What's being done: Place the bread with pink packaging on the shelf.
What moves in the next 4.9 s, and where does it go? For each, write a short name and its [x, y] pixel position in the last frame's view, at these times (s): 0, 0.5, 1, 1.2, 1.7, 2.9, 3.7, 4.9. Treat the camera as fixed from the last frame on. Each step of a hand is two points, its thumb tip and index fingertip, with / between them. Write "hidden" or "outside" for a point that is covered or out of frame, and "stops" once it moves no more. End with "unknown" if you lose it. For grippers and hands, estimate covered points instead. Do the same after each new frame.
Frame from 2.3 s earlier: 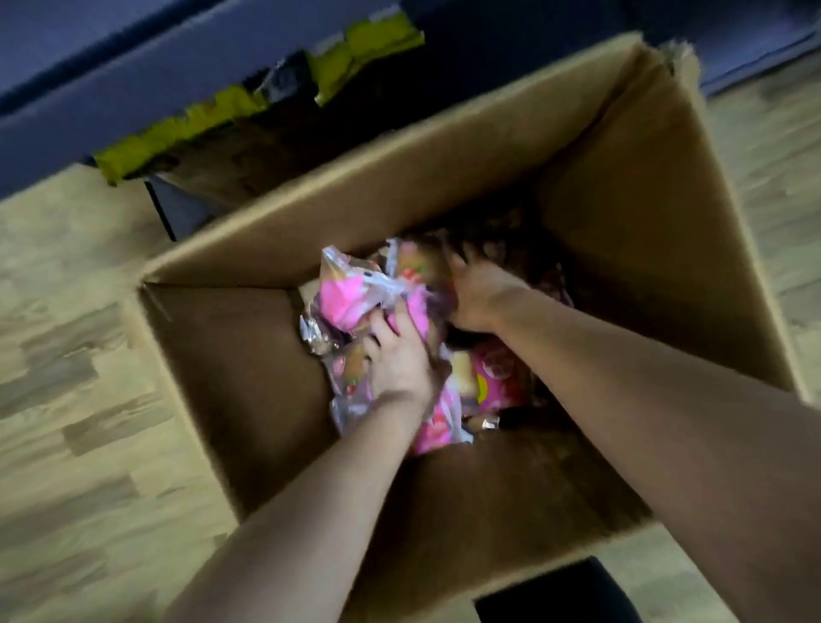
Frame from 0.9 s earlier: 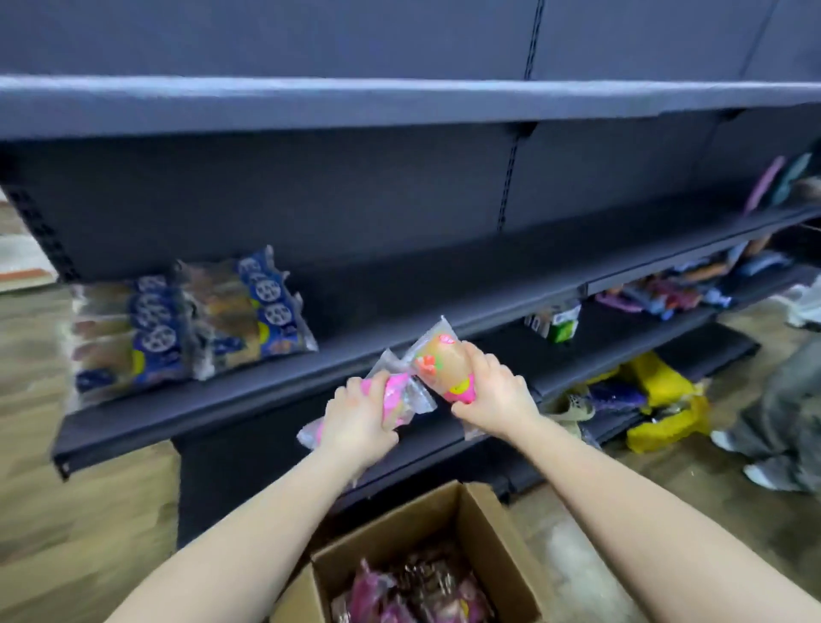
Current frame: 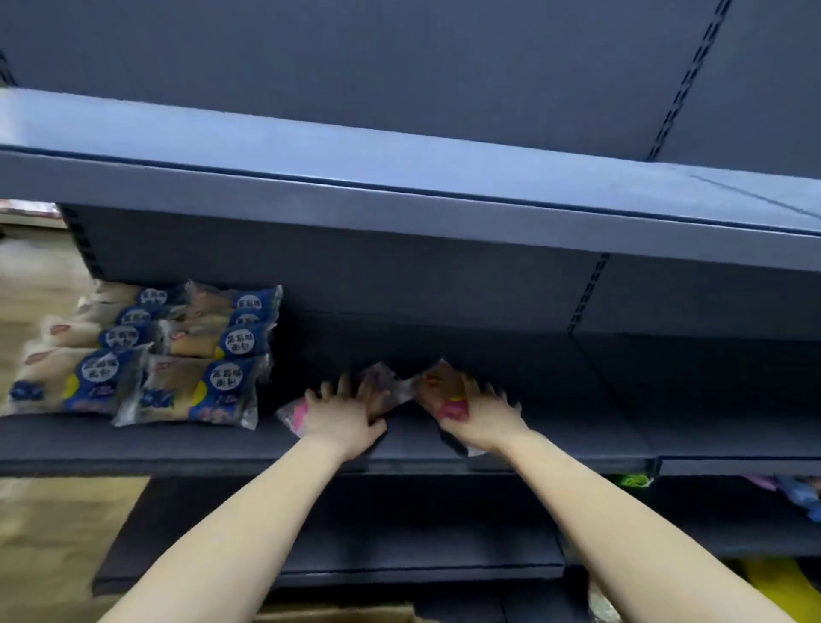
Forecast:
pink bread packet: [449, 397] [459, 372] [353, 327] [326, 314] [318, 307] stops
pink bread packet: [349, 401] [355, 401] [338, 414] [338, 414] [338, 414] [346, 407] [328, 446] [316, 450]
left hand: [383, 418]/[369, 369] [382, 413]/[369, 372] [245, 392]/[232, 363] [239, 390]/[229, 362] [237, 388]/[229, 356] [325, 468]/[332, 399] [286, 380]/[303, 400] [312, 462]/[323, 423]
right hand: [440, 414]/[465, 367] [447, 381]/[469, 344] [361, 344]/[355, 296] [335, 330]/[326, 288] [315, 337]/[316, 292] [381, 397]/[373, 360] [335, 479]/[332, 389] [350, 478]/[306, 415]

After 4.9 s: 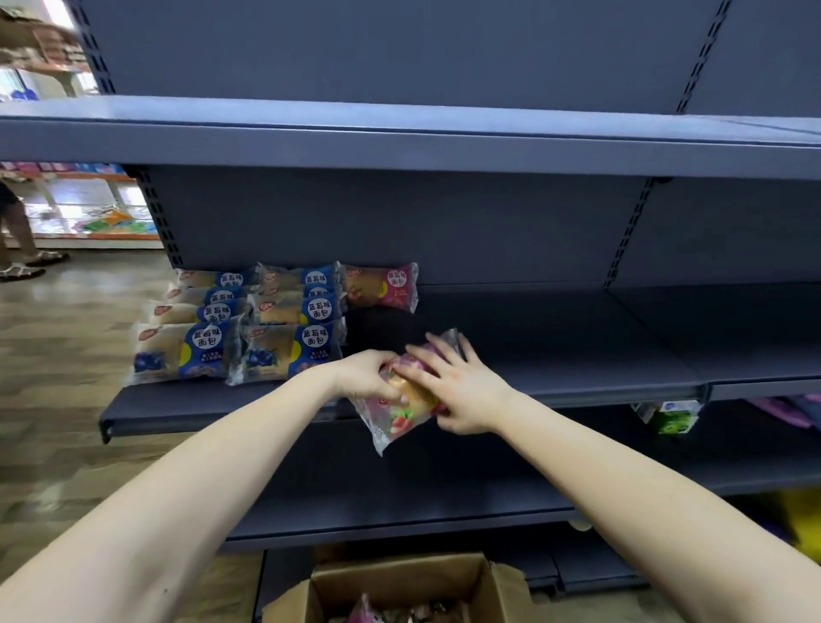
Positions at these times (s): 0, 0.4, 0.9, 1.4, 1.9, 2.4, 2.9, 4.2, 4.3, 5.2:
pink bread packet: [408, 392] [395, 351] [393, 313] [381, 299] stops
left hand: [408, 400]/[408, 371] [368, 331]/[360, 312] [340, 353]/[322, 333] [333, 354]/[320, 329] [333, 353]/[320, 329] [341, 356]/[327, 335] [451, 388]/[448, 374] outside outside outside
right hand: [439, 414]/[397, 361] [418, 382]/[408, 315] [407, 336]/[398, 287] [383, 320]/[371, 280] [375, 329]/[373, 283] [410, 351]/[408, 321] [496, 382]/[493, 373] outside outside outside

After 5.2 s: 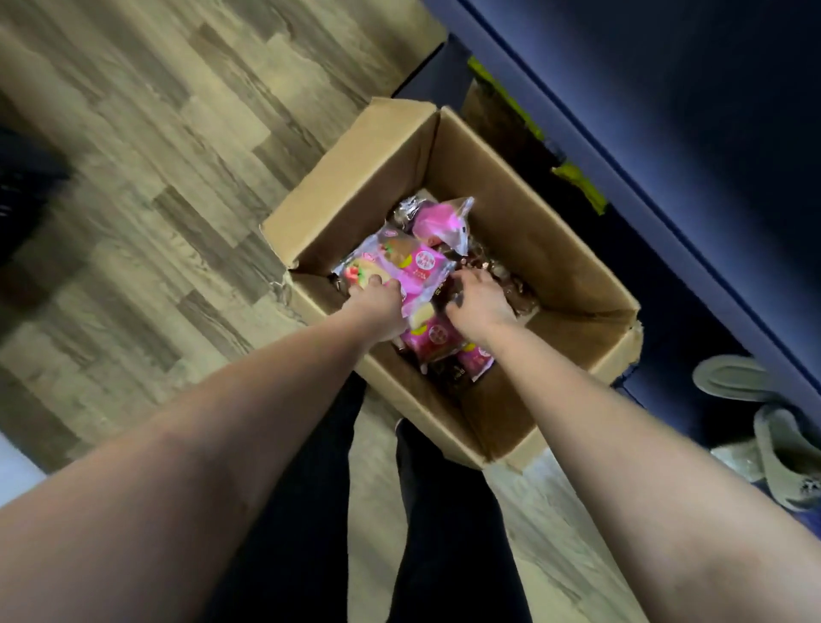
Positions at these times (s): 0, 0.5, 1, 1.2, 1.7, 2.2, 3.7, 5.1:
pink bread packet: [372, 276] [367, 272] [390, 275] [396, 248] outside hidden hidden hidden
pink bread packet: [413, 259] [407, 253] [429, 274] [448, 265] [541, 117] hidden hidden hidden
left hand: [403, 321]/[390, 287] [407, 317]/[402, 268] [391, 281]/[395, 269] [387, 260]/[402, 233] outside unknown
right hand: [450, 302]/[455, 271] [404, 274]/[422, 240] [427, 295]/[443, 280] [446, 282]/[469, 263] [528, 173]/[607, 130] unknown

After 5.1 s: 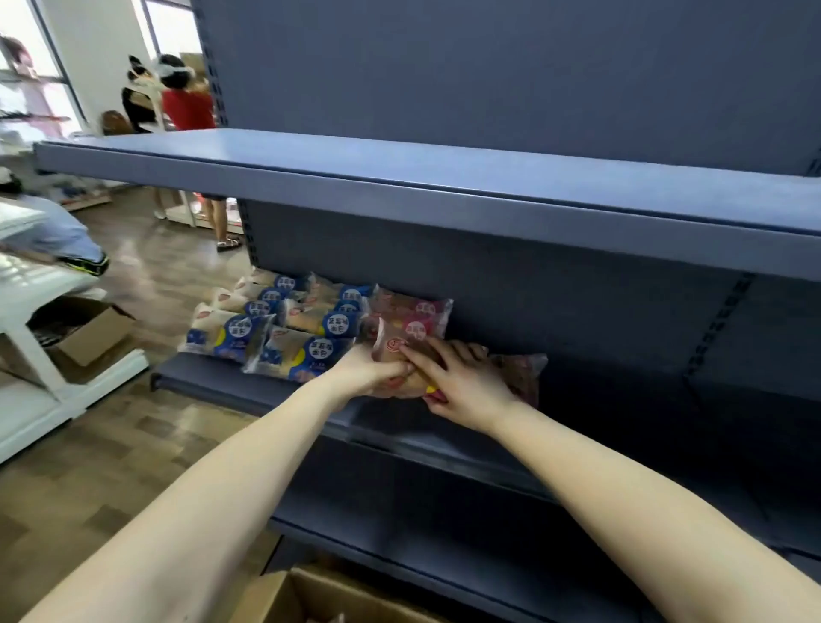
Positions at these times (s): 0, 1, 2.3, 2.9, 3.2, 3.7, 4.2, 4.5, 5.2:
pink bread packet: [408, 364] [400, 356] [391, 349] stops
pink bread packet: [513, 379] [513, 379] [506, 385] [525, 393] [536, 418] [484, 435] [471, 368] [446, 370] [423, 432]
left hand: [410, 370]/[408, 362] [339, 366]/[327, 337] [433, 380]/[424, 351] [541, 442]/[511, 385] [526, 466]/[522, 373] [450, 418]/[502, 381] [463, 382]/[414, 361] [444, 389]/[440, 381] [403, 434]/[414, 396]
right hand: [433, 414]/[406, 349] [404, 372]/[380, 341] [469, 384]/[477, 362] [605, 484]/[622, 463] [564, 482]/[580, 437] [494, 471]/[513, 395] [455, 408]/[518, 367] [431, 441]/[470, 378] [432, 491]/[427, 399]

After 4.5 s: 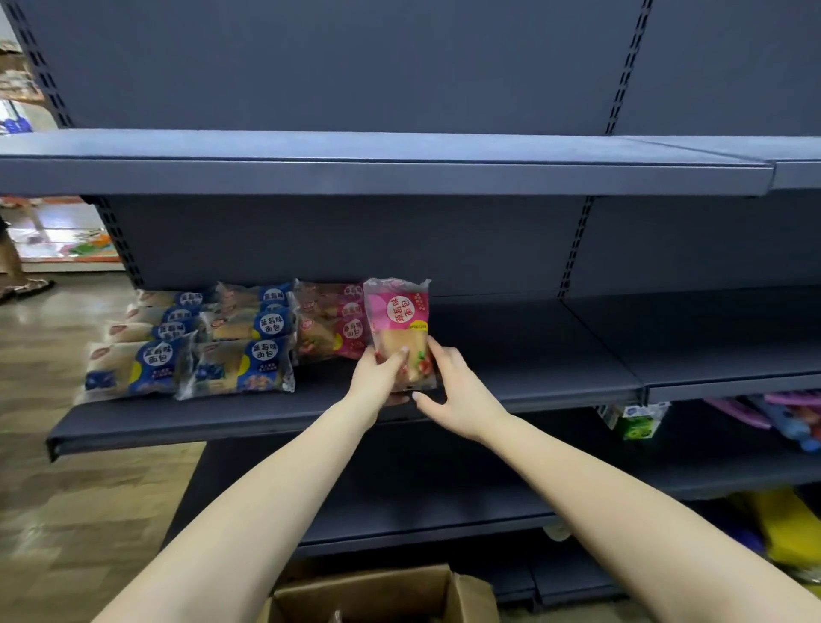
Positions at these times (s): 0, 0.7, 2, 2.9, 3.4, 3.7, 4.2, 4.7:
pink bread packet: [400, 333] [393, 393] [341, 357] stops
left hand: [406, 347]/[396, 344] [382, 397]/[377, 364] [282, 383]/[267, 360] [252, 395]/[245, 396] [274, 532]/[277, 498] [297, 613]/[299, 570] outside outside
right hand: [410, 392]/[427, 330] [416, 438]/[391, 362] [352, 378]/[321, 336] [334, 447]/[319, 439] [324, 521]/[319, 511] [351, 586]/[344, 562] outside outside

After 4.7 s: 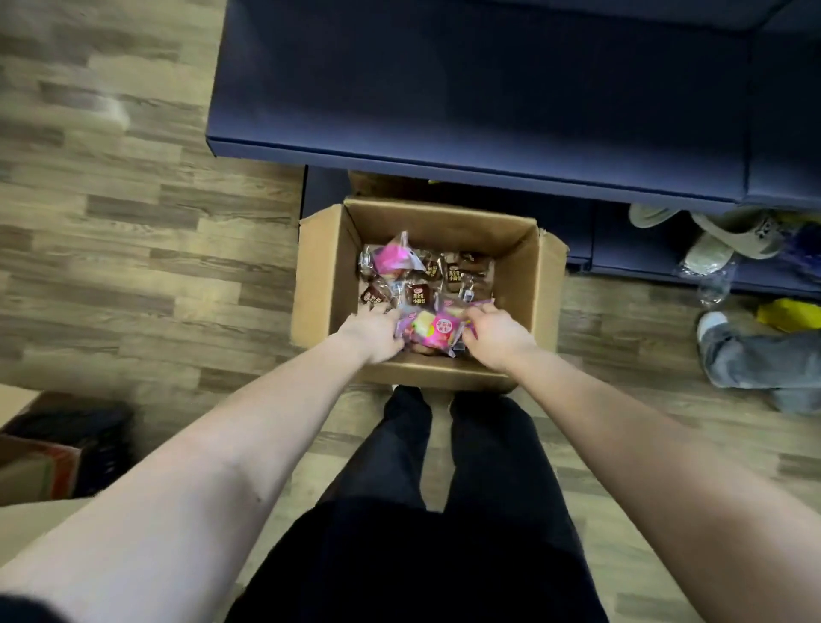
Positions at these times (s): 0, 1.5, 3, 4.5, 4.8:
pink bread packet: [431, 328] [423, 334] outside outside outside
pink bread packet: [467, 321] [462, 321] outside outside outside
left hand: [401, 336]/[398, 306] [428, 335]/[433, 310] [342, 10]/outside outside outside
right hand: [464, 324]/[462, 309] [458, 341]/[476, 318] outside outside outside

